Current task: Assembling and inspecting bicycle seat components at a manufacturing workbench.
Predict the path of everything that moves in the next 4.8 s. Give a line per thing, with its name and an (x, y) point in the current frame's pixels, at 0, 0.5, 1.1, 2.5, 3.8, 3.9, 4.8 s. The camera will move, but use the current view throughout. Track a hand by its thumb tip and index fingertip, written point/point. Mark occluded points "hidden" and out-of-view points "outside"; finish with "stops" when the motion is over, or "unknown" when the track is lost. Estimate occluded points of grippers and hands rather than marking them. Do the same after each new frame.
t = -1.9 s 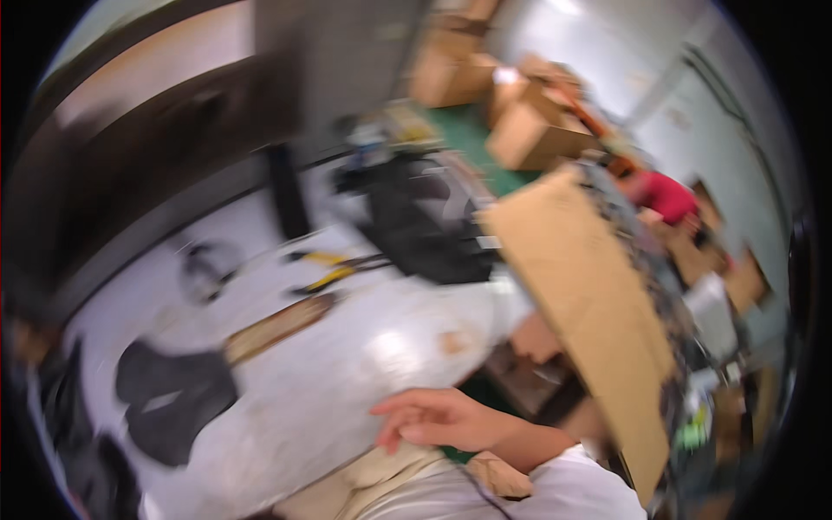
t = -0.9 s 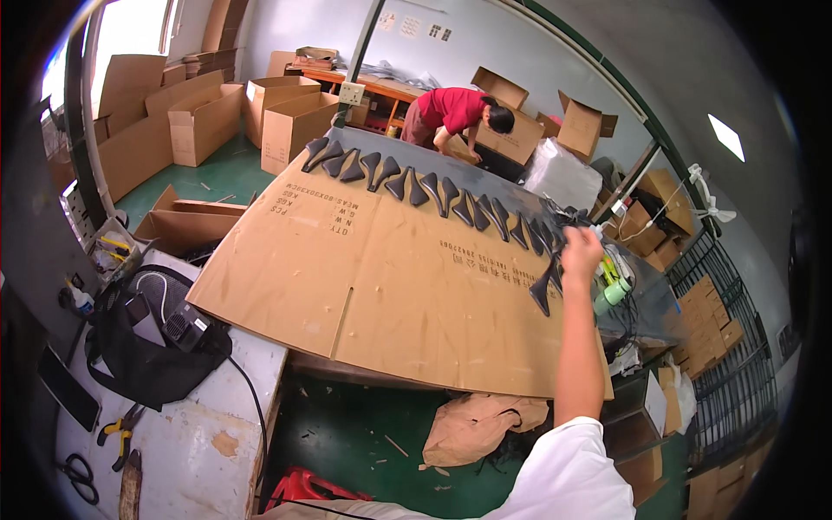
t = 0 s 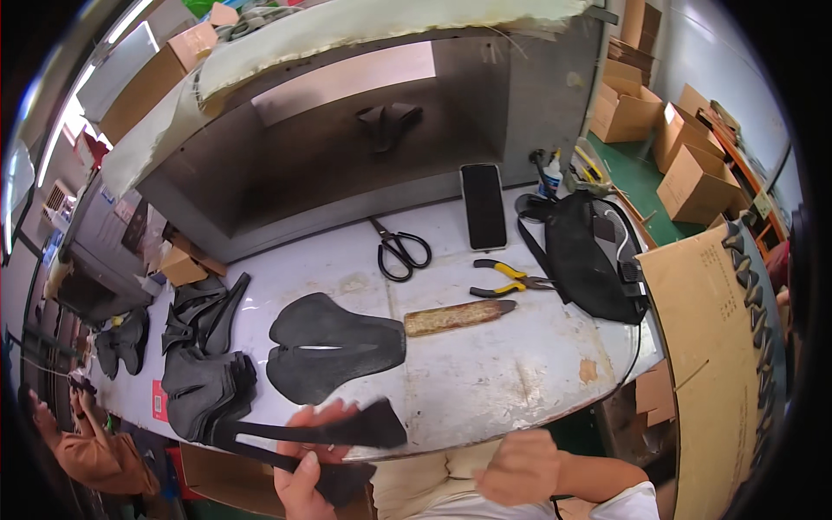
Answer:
black forked saddle padding piece: (315, 439) (378, 455) (435, 425) (413, 422) stops
black fabric saddle cover: (331, 346) (331, 346) (331, 346) (325, 338) (270, 496) (356, 505) (471, 467)
left hand: (314, 457)/(305, 406) (344, 432)/(375, 407) (444, 445)/(424, 395) (379, 368)/(377, 363) (256, 490)/(250, 485) (334, 513)/(328, 503) outside/(388, 478)
right hand: (479, 481)/(481, 471) (461, 443)/(456, 431) (600, 448)/(598, 440) (428, 373)/(418, 363) (421, 426)/(413, 410) (408, 483)/(408, 463) (562, 491)/(570, 479)

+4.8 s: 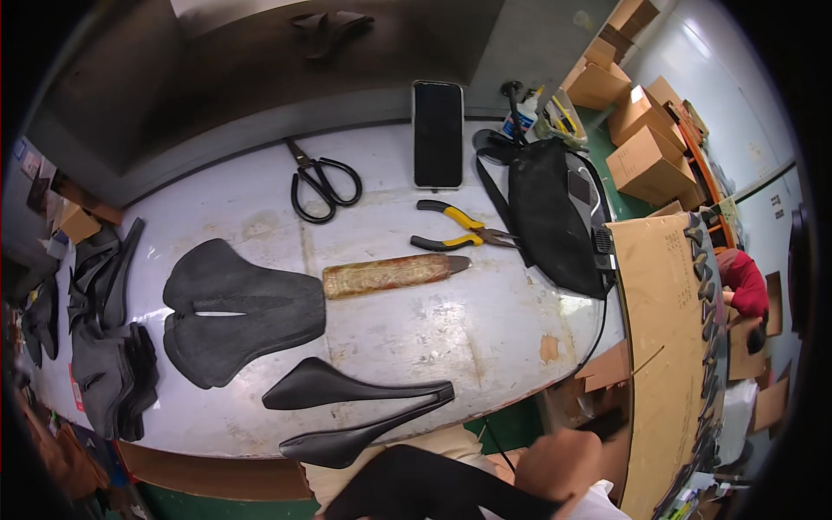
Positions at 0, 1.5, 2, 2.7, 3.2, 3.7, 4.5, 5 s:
black forked saddle padding piece: (347, 408) (339, 432) (392, 435) (455, 433) (514, 352) (532, 370) (506, 388) (466, 405)
black fabric saddle cover: (426, 490) (322, 418) outside (358, 495) (485, 496) (480, 493) (470, 489) (465, 437)
left hand: outside/(324, 500) (275, 453)/(235, 431) outside (285, 466)/(282, 451) (354, 468)/(365, 457) (376, 480)/(384, 470) (375, 484)/(388, 464) (363, 487)/(378, 454)
right hand: (539, 512)/(543, 492) (443, 413)/(441, 405) (424, 450)/(376, 421) (499, 449)/(479, 437) (397, 461)/(395, 444) (411, 478)/(419, 467) (403, 483)/(400, 469) (414, 440)/(407, 428)

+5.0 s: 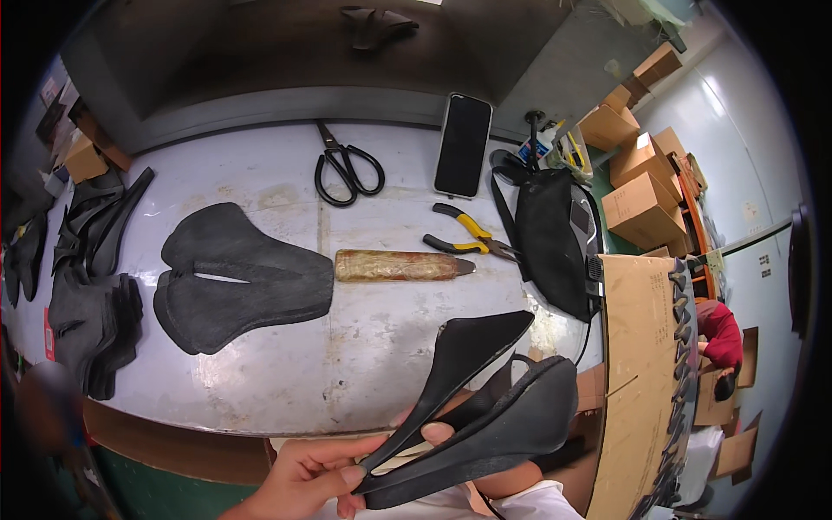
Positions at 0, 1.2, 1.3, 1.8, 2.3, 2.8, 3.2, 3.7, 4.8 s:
black forked saddle padding piece: (462, 403) (407, 409) (401, 409) (402, 406) (401, 442) (407, 455) (394, 468) (388, 486) (380, 438)
black fabric saddle cover: (478, 422) (424, 408) (421, 408) (429, 412) (421, 467) (426, 476) (403, 497) (397, 510) (395, 410)
left hand: (357, 472)/(374, 440) (360, 404)/(328, 346) (357, 406)/(326, 350) (363, 420)/(308, 362) (363, 465)/(350, 396) (380, 483)/(364, 393) (383, 485)/(402, 436) (384, 489)/(389, 459) (396, 483)/(308, 408)
right hand: (422, 426)/(412, 414) (356, 460)/(354, 440) (370, 466)/(367, 447) (374, 465)/(367, 445) (411, 443)/(421, 431) (414, 452)/(422, 440) (405, 475)/(409, 459) (401, 499)/(421, 472) (403, 459)/(400, 447)

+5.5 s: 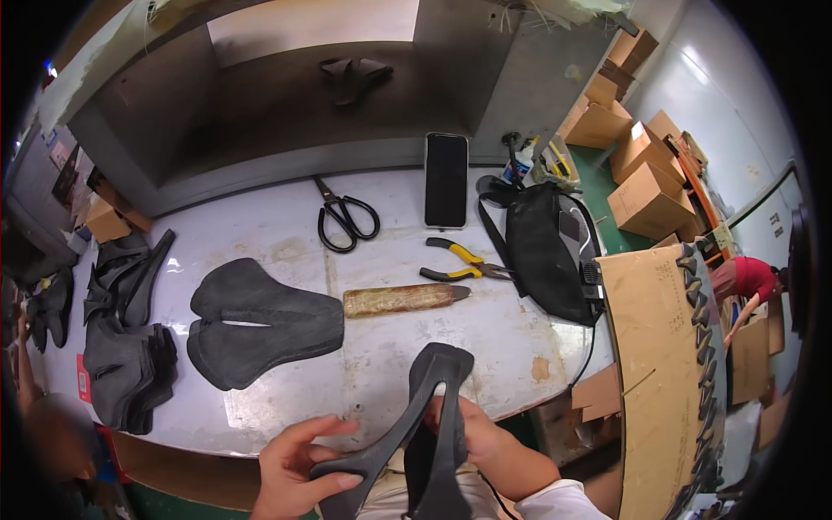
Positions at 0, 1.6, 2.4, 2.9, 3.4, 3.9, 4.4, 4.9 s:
black forked saddle padding piece: (410, 452) (411, 487) (417, 476) (419, 477) (418, 455) (419, 457) (404, 435) (414, 437)
black fabric saddle cover: (422, 452) (421, 484) (418, 486) (422, 486) (420, 461) (421, 461) (404, 435) (414, 433)
left hand: (352, 476)/(323, 416) (410, 479)/(416, 443) (389, 486)/(397, 446) (397, 491)/(404, 446) (383, 481)/(377, 438) (388, 490)/(390, 448) (380, 471)/(354, 412) (387, 474)/(374, 428)
right hand: (427, 418)/(407, 408) (411, 464)/(419, 450) (409, 479)/(400, 452) (414, 476)/(411, 451) (401, 484)/(370, 457) (409, 473)/(387, 455) (396, 490)/(368, 440) (398, 457)/(383, 401)

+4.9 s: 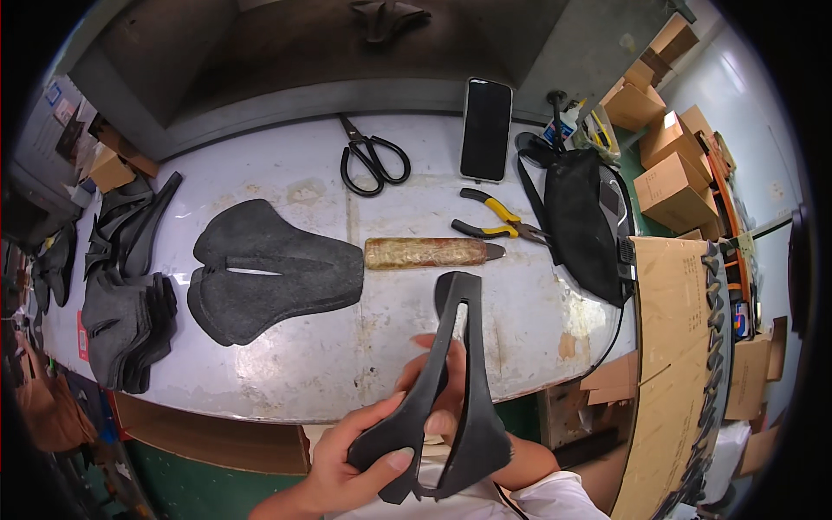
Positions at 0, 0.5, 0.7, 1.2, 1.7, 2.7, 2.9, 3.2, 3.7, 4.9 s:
black forked saddle padding piece: (435, 413) (382, 353) (367, 350) (341, 334) (333, 337) (274, 417) (309, 413) (313, 416) (330, 426) (383, 441)
black fabric saddle cover: (435, 409) (386, 353) (367, 350) (341, 334) (333, 337) (274, 410) (329, 406) (334, 413) (333, 419) (387, 424)
left hand: (401, 455)/(390, 400) (358, 398)/(292, 337) (351, 399)/(276, 344) (333, 403)/(259, 354) (331, 386)/(269, 335) (322, 428)/(329, 367) (381, 435)/(367, 378) (393, 450)/(381, 387) (399, 445)/(393, 406) (392, 476)/(387, 416)
right hand: (416, 437)/(402, 369) (415, 433)/(433, 471) (407, 430)/(428, 467) (402, 437)/(403, 459) (397, 490)/(387, 439) (401, 449)/(405, 394) (395, 416)/(394, 397) (387, 409)/(400, 409) (399, 399)/(407, 404) (426, 437)/(395, 444)

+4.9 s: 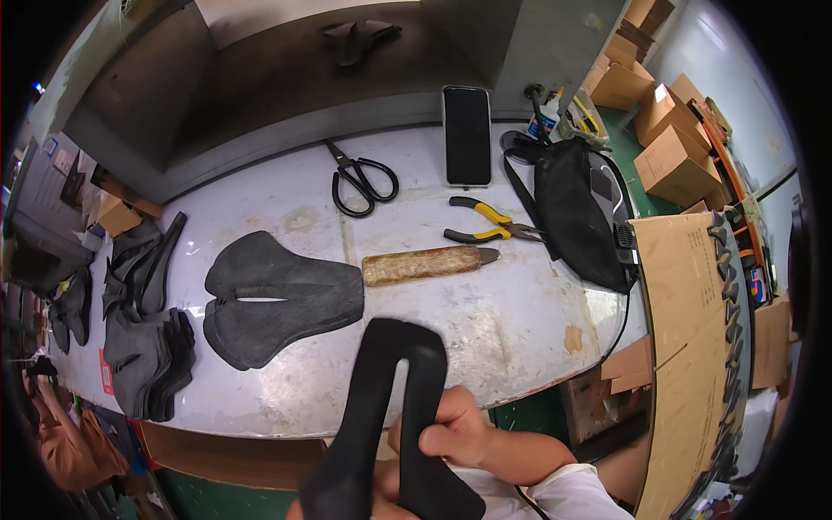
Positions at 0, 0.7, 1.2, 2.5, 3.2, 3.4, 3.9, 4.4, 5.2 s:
black forked saddle padding piece: (390, 448) (320, 448) (361, 457) (352, 453) (362, 395) (313, 374) (269, 428) (370, 468) (396, 447)
black fabric saddle cover: (393, 432) (320, 451) (365, 457) (355, 450) (366, 395) (317, 368) (269, 415) (373, 462) (396, 444)
left hand: (401, 480)/(394, 425) (279, 393)/(361, 415) (312, 410)/(368, 387) (339, 422)/(365, 407) (377, 495)/(403, 430) (367, 418)/(357, 371) (352, 438)/(320, 396) (343, 424)/(352, 394) (378, 417)/(378, 410)
right hand: (427, 441)/(403, 451) (383, 432)/(415, 438) (386, 399)/(400, 403) (398, 433)/(390, 444) (416, 434)/(411, 440) (427, 374)/(417, 371) (406, 423)/(420, 407) (443, 376)/(445, 332) (389, 414)/(390, 381)

